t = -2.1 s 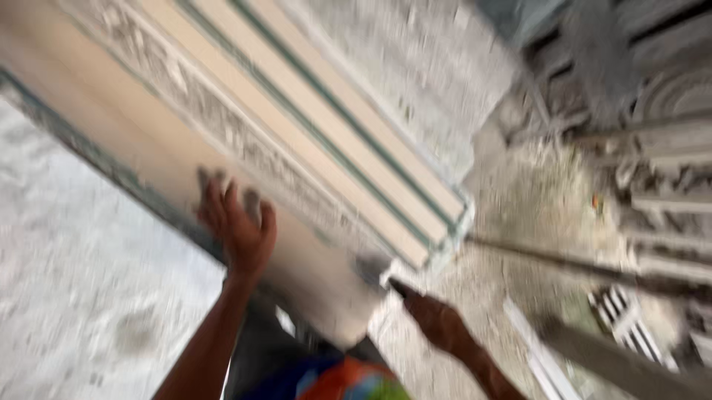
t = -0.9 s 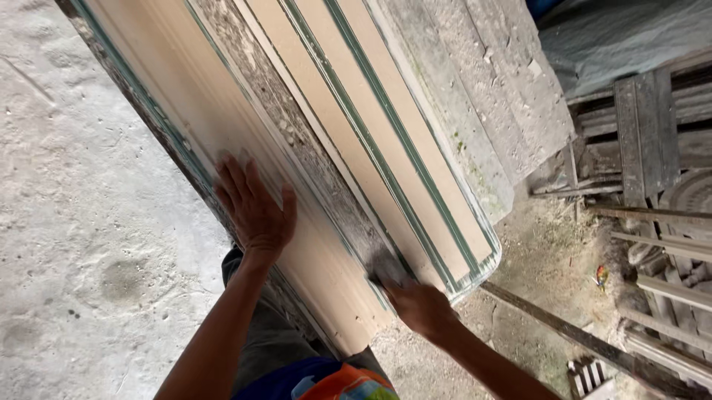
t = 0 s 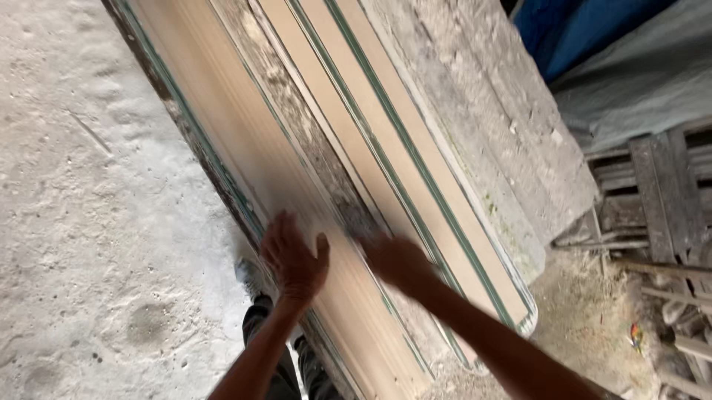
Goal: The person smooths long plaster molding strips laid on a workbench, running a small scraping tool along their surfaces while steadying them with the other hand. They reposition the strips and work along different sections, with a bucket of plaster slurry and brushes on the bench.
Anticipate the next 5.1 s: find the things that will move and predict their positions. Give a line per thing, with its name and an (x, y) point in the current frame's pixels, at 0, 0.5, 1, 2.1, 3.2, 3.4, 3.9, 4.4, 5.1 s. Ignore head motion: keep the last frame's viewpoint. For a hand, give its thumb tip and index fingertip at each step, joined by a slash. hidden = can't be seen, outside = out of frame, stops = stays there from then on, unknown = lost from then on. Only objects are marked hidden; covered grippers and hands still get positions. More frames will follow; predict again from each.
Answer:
small metal scraping tool: (365, 231) (416, 296) (338, 171) (295, 85) (260, 32) outside outside outside outside
left hand: (313, 221)/(280, 196) (278, 149)/(235, 125) (273, 148)/(234, 124) (264, 134)/(227, 110) (182, 10)/outside (181, 2)/outside outside outside outside
right hand: (373, 249)/(366, 235) (427, 318)/(415, 298) (344, 196)/(334, 178) (308, 116)/(292, 99) (265, 52)/(249, 36) outside outside (236, 2)/outside outside

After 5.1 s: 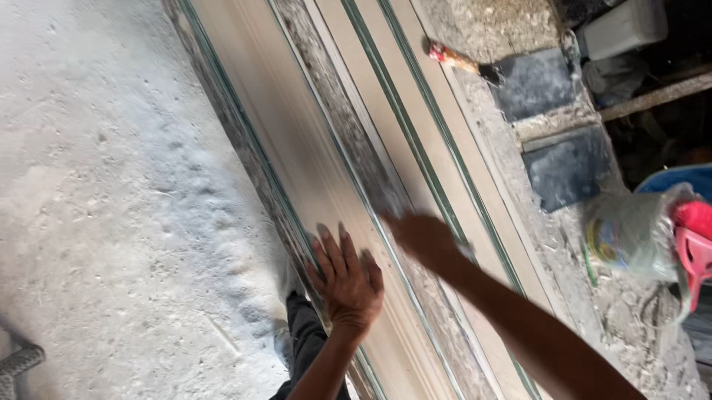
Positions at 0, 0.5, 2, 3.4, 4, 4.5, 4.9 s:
small metal scraping tool: (396, 211) (411, 243) (319, 60) outside (296, 60) outside (281, 40)
left hand: (368, 257)/(340, 231) (298, 128)/(254, 97) (254, 27)/(227, 0) outside outside outside outside
right hand: (401, 230)/(386, 214) (411, 256)/(395, 234) (322, 70)/(310, 54) (247, 1)/outside (284, 74)/(293, 68) (254, 10)/outside (269, 51)/(278, 39)

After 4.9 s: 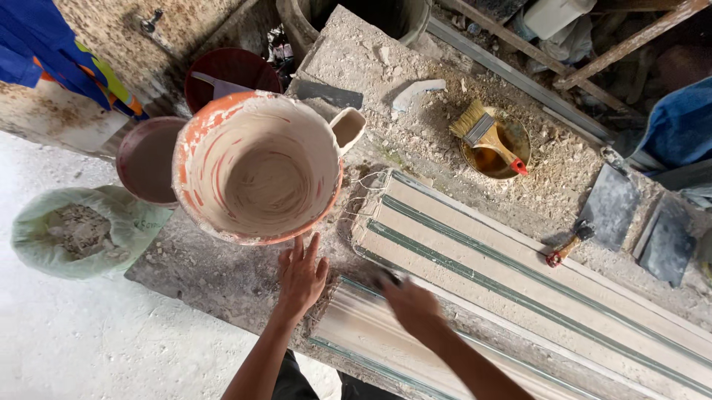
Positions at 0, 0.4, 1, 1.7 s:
small metal scraping tool: (392, 278) (416, 299) (397, 279) (352, 255)
left hand: (324, 259)/(315, 235) (316, 265)/(308, 248) (332, 285)/(327, 261) (323, 286)/(319, 260)
right hand: (395, 297)/(385, 276) (405, 313)/(403, 291) (390, 288)/(388, 280) (351, 252)/(352, 267)

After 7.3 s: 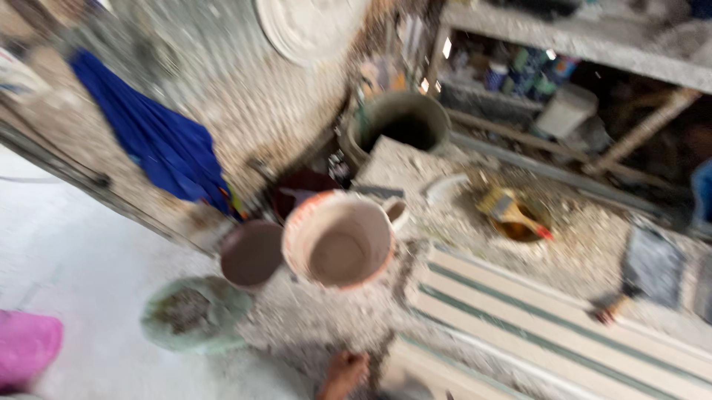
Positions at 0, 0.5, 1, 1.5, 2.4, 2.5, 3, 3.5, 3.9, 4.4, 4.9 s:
small metal scraping tool: hidden outside outside outside outside outside (383, 398) outside outside outside outside
left hand: (373, 347)/(368, 365) (343, 341)/(348, 360) (369, 375)/(364, 379) (364, 364)/(359, 384) (363, 364)/(360, 379) (360, 363)/(358, 380) (363, 371)/(357, 389) (366, 388)/(359, 396) (370, 379)/(358, 380) (352, 383)/(342, 381) (338, 379)/(328, 381)
right hand: (449, 375)/(451, 369) outside outside outside outside outside outside outside outside outside outside

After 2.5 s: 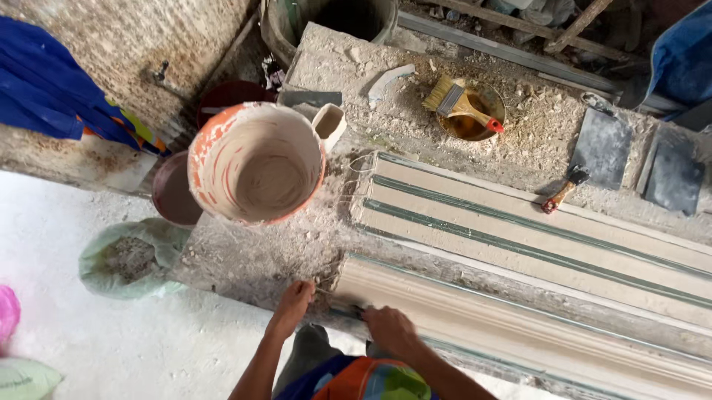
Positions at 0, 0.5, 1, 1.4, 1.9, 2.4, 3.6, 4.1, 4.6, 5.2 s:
small metal scraping tool: (358, 311) (337, 304) (388, 342) outside outside outside (369, 357) (315, 348) (382, 363) (383, 356)
left hand: (312, 278)/(312, 292) (315, 285)/(312, 300) (320, 298)/(313, 306) (322, 290)/(311, 292) (307, 296)/(299, 295) (292, 295)/(284, 298) (325, 325)/(343, 302) (328, 313)/(341, 303) (332, 309)/(341, 301) (337, 309)/(345, 298)
right hand: (360, 320)/(363, 316) (362, 324)/(362, 318) (388, 357)/(388, 342) outside outside outside (375, 351)/(373, 349) (337, 344)/(338, 345) (396, 361)/(390, 358) (386, 349)/(386, 349)

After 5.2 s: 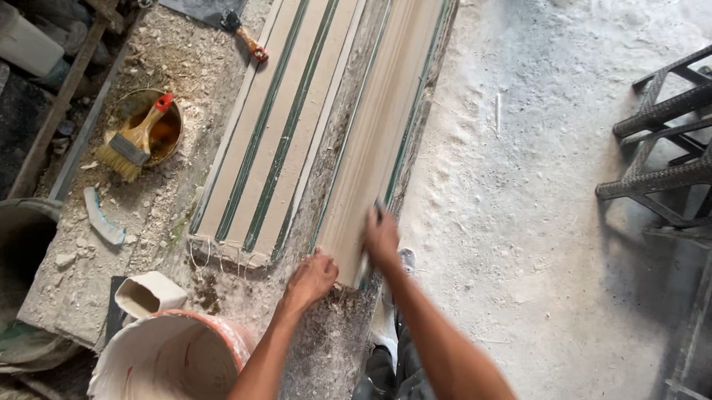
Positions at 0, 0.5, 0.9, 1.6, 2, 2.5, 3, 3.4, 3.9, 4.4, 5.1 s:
small metal scraping tool: (378, 216) (396, 155) (378, 239) (398, 198) (439, 42) (364, 298) (383, 270) (410, 161) (399, 211) (383, 302) (390, 246)
left hand: (337, 262)/(332, 252) (348, 251)/(324, 234) (356, 226)/(333, 201) (359, 239)/(341, 213) (354, 236)/(339, 212) (347, 220)/(331, 198) (356, 247)/(334, 224) (363, 253)/(335, 228) (361, 265)/(334, 236) stops
right hand: (369, 213)/(374, 211) (388, 152)/(383, 169) (371, 232)/(380, 223) (396, 179)/(399, 183) (433, 31)/(428, 47) (357, 296)/(365, 285) (375, 278)/(384, 263) (402, 168)/(401, 167) (389, 223)/(395, 208) (387, 285)/(376, 292) (397, 233)/(387, 244)

